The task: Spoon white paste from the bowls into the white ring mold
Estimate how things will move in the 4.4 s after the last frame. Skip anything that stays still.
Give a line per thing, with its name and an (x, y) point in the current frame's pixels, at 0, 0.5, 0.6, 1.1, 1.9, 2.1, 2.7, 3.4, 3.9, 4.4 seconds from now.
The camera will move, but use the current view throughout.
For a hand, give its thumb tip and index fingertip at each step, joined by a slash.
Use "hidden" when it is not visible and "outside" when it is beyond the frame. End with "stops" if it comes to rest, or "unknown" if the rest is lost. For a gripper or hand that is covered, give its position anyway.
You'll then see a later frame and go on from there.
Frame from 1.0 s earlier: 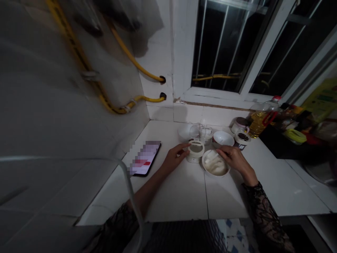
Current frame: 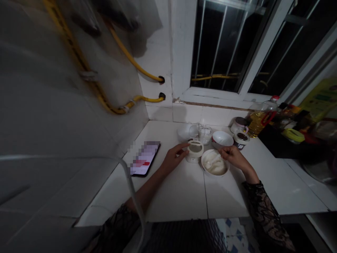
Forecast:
small white plastic spoon: (217, 159) (220, 154) (220, 154) (206, 144) (216, 161) (217, 160) (218, 159) (220, 154) (210, 144) (209, 147)
right hand: (217, 150)/(225, 159) (221, 147)/(225, 155) (221, 146)/(226, 155) (214, 139)/(216, 150) (217, 154)/(226, 159) (216, 152)/(226, 157) (215, 151)/(224, 159) (220, 147)/(226, 154) (218, 137)/(221, 148) (218, 143)/(221, 151)

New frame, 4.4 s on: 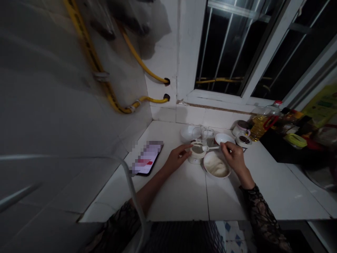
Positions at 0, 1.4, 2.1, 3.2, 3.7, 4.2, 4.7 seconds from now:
small white plastic spoon: (211, 148) (225, 159) (210, 145) (219, 163) (223, 156) stops
right hand: (220, 145)/(223, 154) (227, 151)/(234, 159) (219, 140)/(221, 151) (217, 157)/(228, 162) (224, 150)/(230, 158) stops

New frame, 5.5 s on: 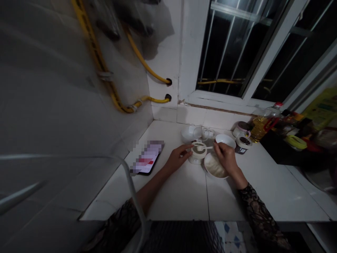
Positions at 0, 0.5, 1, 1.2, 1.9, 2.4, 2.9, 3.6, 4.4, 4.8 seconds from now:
small white plastic spoon: (206, 148) (223, 148) (217, 160) (218, 162) (222, 157) (217, 151) (205, 149) (218, 162) (222, 155) (217, 152)
right hand: (213, 144)/(216, 153) (227, 148)/(235, 156) (216, 156)/(224, 162) (215, 155)/(224, 162) (223, 148)/(228, 158) (222, 143)/(225, 152) (212, 148)/(212, 153) (216, 154)/(223, 162) (222, 148)/(227, 157) (222, 145)/(226, 153)

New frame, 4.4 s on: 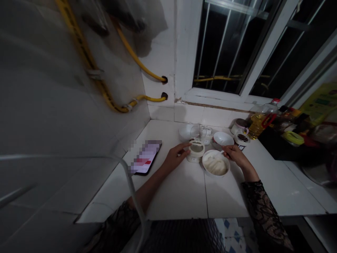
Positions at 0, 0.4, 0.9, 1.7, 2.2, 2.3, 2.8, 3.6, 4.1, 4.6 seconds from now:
small white plastic spoon: (220, 153) (215, 150) (202, 148) (218, 160) (222, 159) (222, 158) (222, 155) (222, 156) (214, 148) (201, 148)
right hand: (220, 146)/(225, 155) (220, 143)/(225, 151) (208, 145)/(209, 151) (221, 154)/(231, 159) (223, 149)/(233, 156) (223, 149)/(232, 157) (223, 148)/(231, 156) (223, 148)/(229, 156) (219, 141)/(224, 150) (207, 147)/(209, 152)

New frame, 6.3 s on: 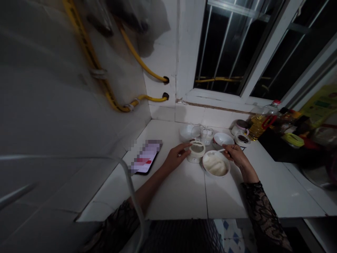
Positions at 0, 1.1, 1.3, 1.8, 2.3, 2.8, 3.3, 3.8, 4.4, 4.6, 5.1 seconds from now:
small white plastic spoon: (217, 151) (219, 152) (216, 162) (221, 157) (221, 154) (210, 144) (216, 148) (216, 161) (221, 156) (221, 155) (216, 149)
right hand: (221, 145)/(227, 153) (220, 153)/(229, 159) (215, 157)/(225, 162) (222, 149)/(229, 158) (223, 147)/(229, 156) (219, 139)/(220, 150) (223, 143)/(229, 153) (213, 155)/(223, 162) (222, 149)/(229, 158) (222, 148)/(229, 157) (221, 142)/(226, 151)

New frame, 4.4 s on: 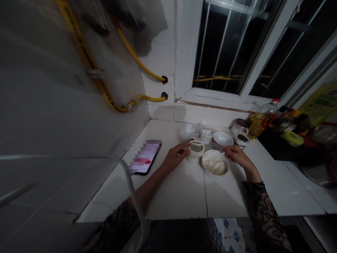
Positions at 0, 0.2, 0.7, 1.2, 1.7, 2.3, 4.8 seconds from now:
small white plastic spoon: (220, 155) (221, 154) (216, 148) (201, 147) (215, 145) (213, 159) hidden
right hand: (221, 148)/(229, 157) (222, 147)/(228, 156) (221, 141)/(225, 151) (207, 146)/(210, 152) (218, 148)/(220, 155) (212, 154)/(219, 162) unknown

